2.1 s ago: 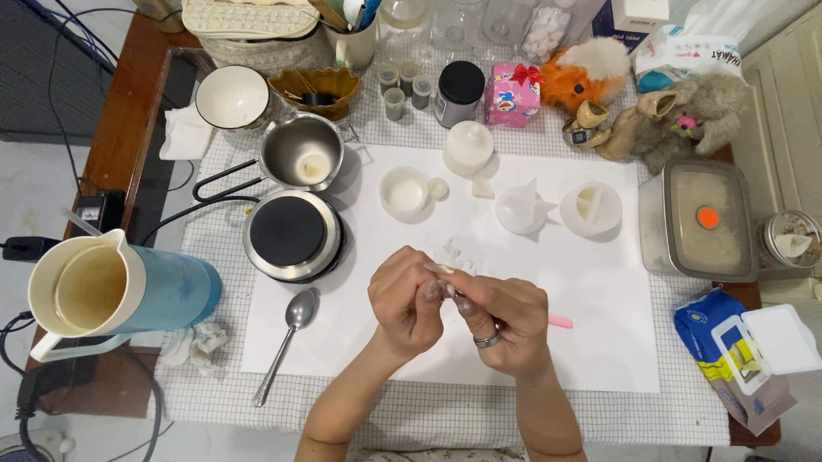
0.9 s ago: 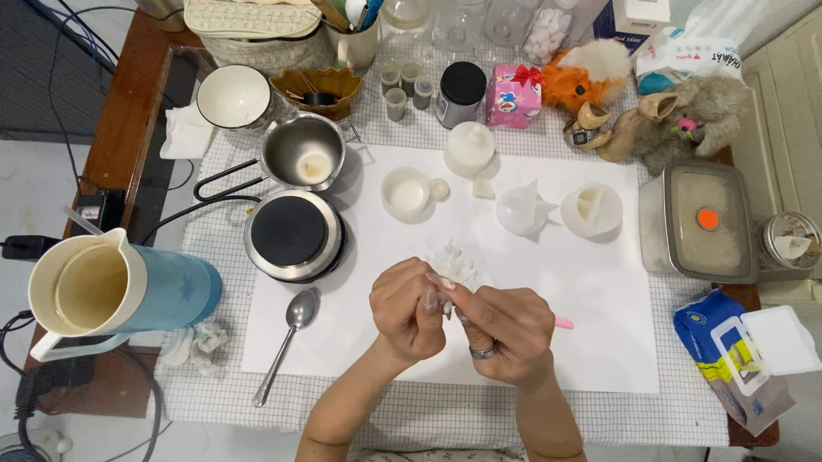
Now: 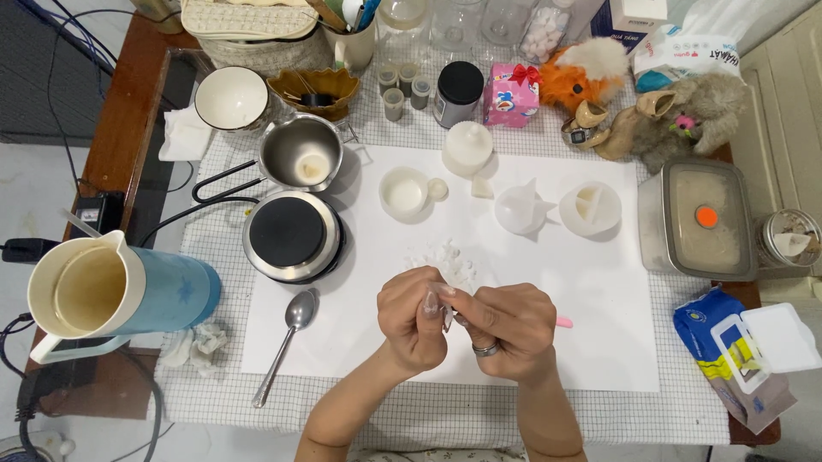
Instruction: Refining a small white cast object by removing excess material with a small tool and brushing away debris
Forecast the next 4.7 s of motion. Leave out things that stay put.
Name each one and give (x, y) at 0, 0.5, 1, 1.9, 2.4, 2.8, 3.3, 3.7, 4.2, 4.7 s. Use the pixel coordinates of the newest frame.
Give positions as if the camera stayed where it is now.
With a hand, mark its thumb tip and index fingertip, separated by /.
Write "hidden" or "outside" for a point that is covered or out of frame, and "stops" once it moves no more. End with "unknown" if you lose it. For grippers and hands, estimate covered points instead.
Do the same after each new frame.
slim metal carving tool: (455, 314) (461, 311) (460, 315) (461, 306) (459, 306) (454, 296) (456, 289) (460, 286) (469, 281) (477, 291)
small white cast piece: (446, 314) (447, 312) (450, 319) (454, 305) (450, 304) (446, 302) (445, 289) hidden hidden hidden
left hand: (430, 298)/(456, 299) (427, 284)/(445, 316) (432, 305)/(437, 319) (447, 310)/(458, 291) (439, 301)/(455, 293) (431, 283)/(447, 288) (430, 285)/(440, 288) (431, 275)/(440, 282) (425, 272)/(438, 285) (443, 274)/(451, 292)
right hand: (468, 301)/(446, 291) (466, 312)/(446, 277) (464, 319)/(446, 292) (471, 305)/(450, 288) (466, 307)/(449, 292) (457, 310)/(443, 277) (462, 297)/(448, 271) (463, 292)/(453, 259) (502, 291)/(464, 255) (502, 299)/(469, 261)

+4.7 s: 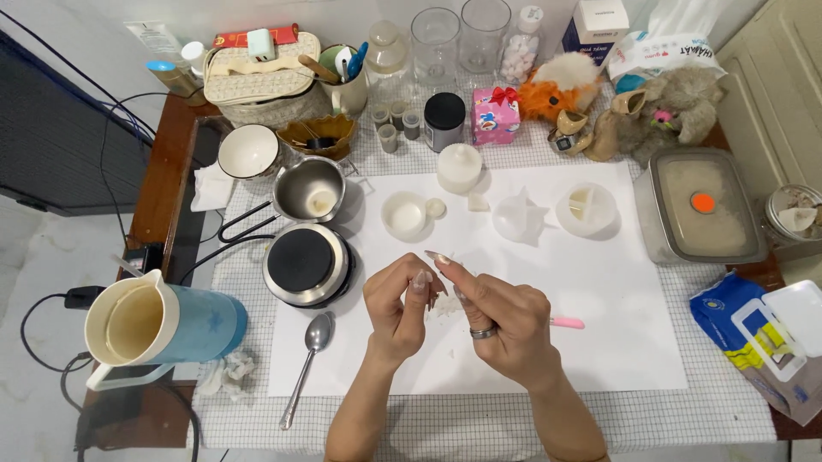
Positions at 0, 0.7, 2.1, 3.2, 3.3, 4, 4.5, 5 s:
slim metal carving tool: (460, 291) (468, 283) (467, 298) (441, 319) (439, 322) (446, 321) (439, 303) (432, 304)
small white cast piece: hidden hidden hidden (427, 318) (428, 321) (428, 311) (425, 301) hidden
left hand: (421, 275)/(435, 294) (425, 276)/(443, 299) (417, 280)/(432, 299) (417, 323)/(434, 302) (415, 327)/(433, 306) (441, 323)/(401, 288) (414, 296)/(422, 292) (410, 296)/(427, 303)
right hand: (486, 297)/(446, 263) (477, 281)/(450, 258) (457, 302)/(440, 264) (447, 325)/(425, 312) (443, 328)/(424, 314) (447, 321)/(425, 300) (449, 312)/(425, 284) (441, 312)/(416, 292)

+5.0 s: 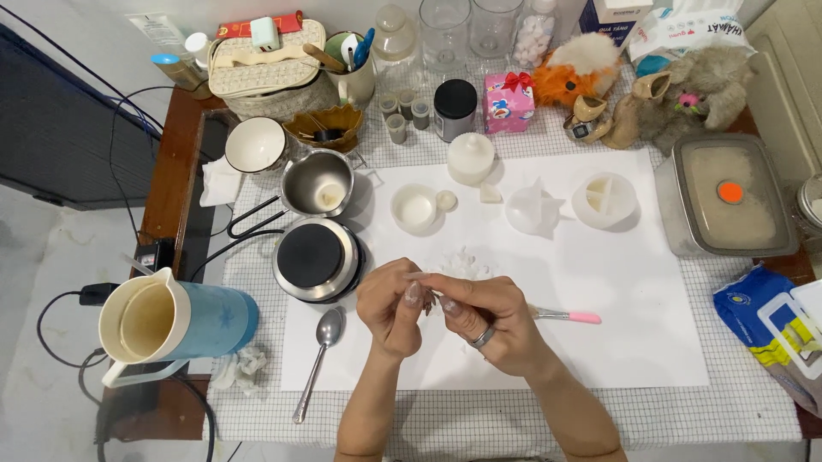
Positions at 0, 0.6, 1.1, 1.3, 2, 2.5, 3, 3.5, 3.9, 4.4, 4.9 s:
slim metal carving tool: (441, 295) (437, 299) (446, 293) (447, 288) (442, 285) (437, 288) (443, 282) (432, 289) (434, 288) (437, 281) (424, 289)
left hand: (417, 287)/(435, 294) (413, 291)/(424, 293) (426, 289)/(433, 298) (424, 279)/(437, 281) (421, 271)/(440, 286) (413, 275)/(430, 281) (429, 279)/(437, 286) (404, 267)/(425, 283) (410, 276)/(433, 282) (408, 268)/(432, 283) (395, 268)/(418, 279)
right hand: (450, 303)/(424, 283) (445, 310)/(421, 280) (471, 308)/(435, 275) (456, 297)/(438, 270) (452, 291)/(431, 271) (443, 295)/(420, 274) (448, 287)/(432, 272) (442, 295)/(416, 267) (438, 296)/(420, 275) (443, 286)/(423, 270) (426, 296)/(406, 272)

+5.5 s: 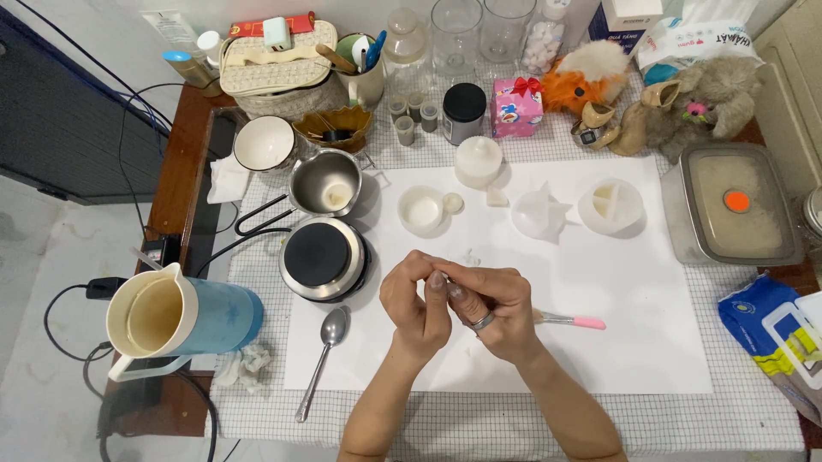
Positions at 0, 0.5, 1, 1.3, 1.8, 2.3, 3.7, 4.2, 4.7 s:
slim metal carving tool: (451, 285) (483, 264) (482, 284) (504, 276) (501, 267) (518, 286) (554, 294) (558, 291) (566, 290)
small white cast piece: hidden hidden (462, 254) (485, 261) (487, 253) hidden hidden hidden hidden
left hand: (434, 271)/(447, 279) (404, 250)/(398, 239) (465, 254)/(475, 270) (484, 260)/(481, 261) (487, 241)/(484, 259) (426, 239)/(430, 259) (469, 311)/(470, 290) (458, 286)/(454, 291) (474, 306)/(472, 290)
right hand: (453, 286)/(435, 264) (488, 269)/(463, 240) (494, 281)/(471, 260) (494, 264)/(493, 230) (506, 268)/(494, 224) (528, 292)/(511, 257) (548, 295)/(533, 257) (557, 294)/(540, 254) (556, 291)/(547, 254)

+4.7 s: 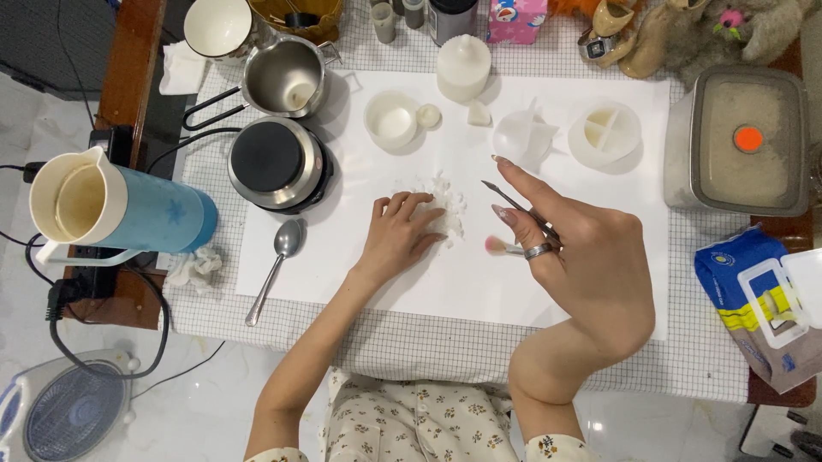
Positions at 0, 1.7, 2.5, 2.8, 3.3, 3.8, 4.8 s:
slim metal carving tool: (520, 209) hidden hidden hidden (566, 337) (476, 192) (445, 179)
small white cast piece: hidden hidden hidden hidden (429, 183) (430, 162) (392, 163)
left hand: (441, 231)/(439, 214) (434, 227)/(443, 211) (436, 214)/(441, 210) (437, 215)/(443, 214) (425, 186)/(427, 187) (420, 165)/(429, 161) (390, 162)/(393, 153)
right hand: (509, 211)/(504, 165) (506, 373)/(522, 392) unknown

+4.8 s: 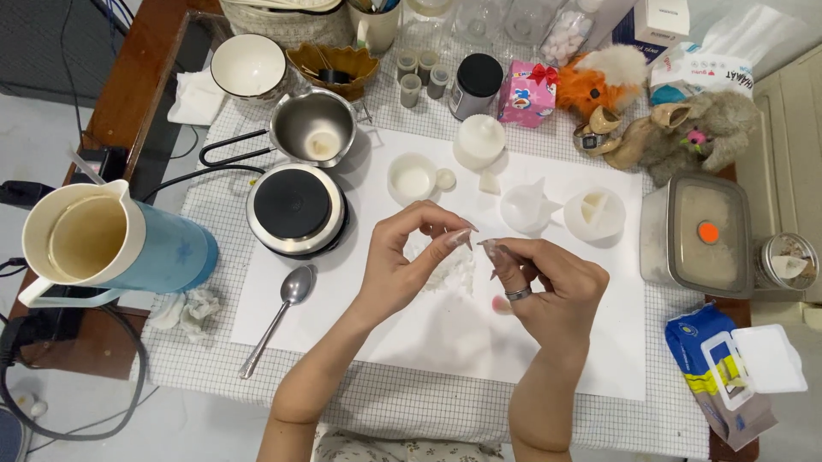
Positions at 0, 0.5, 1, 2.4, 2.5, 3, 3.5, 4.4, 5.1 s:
slim metal carving tool: (511, 255) (487, 265) (475, 280) (472, 273) (472, 277) (475, 290) (472, 277) (571, 254) (614, 262)
small white cast piece: (467, 237) (462, 235) (449, 246) (464, 292) (464, 286) (459, 281) (463, 267) hidden hidden
left hand: (466, 236)/(470, 229) (454, 229)/(454, 224) (442, 241)/(439, 236) (475, 295)/(452, 210) (475, 280)/(473, 231) (462, 282)/(466, 270) (460, 271)/(462, 256) (469, 247)/(455, 248) (446, 257)/(439, 228)
right hand: (492, 247)/(492, 249) (489, 265)/(483, 242) (467, 271)/(461, 243) (467, 269)/(465, 264) (474, 281)/(471, 276) (460, 284)/(463, 304) (465, 272)/(463, 278) (568, 247)/(578, 246) (610, 250)/(618, 248)

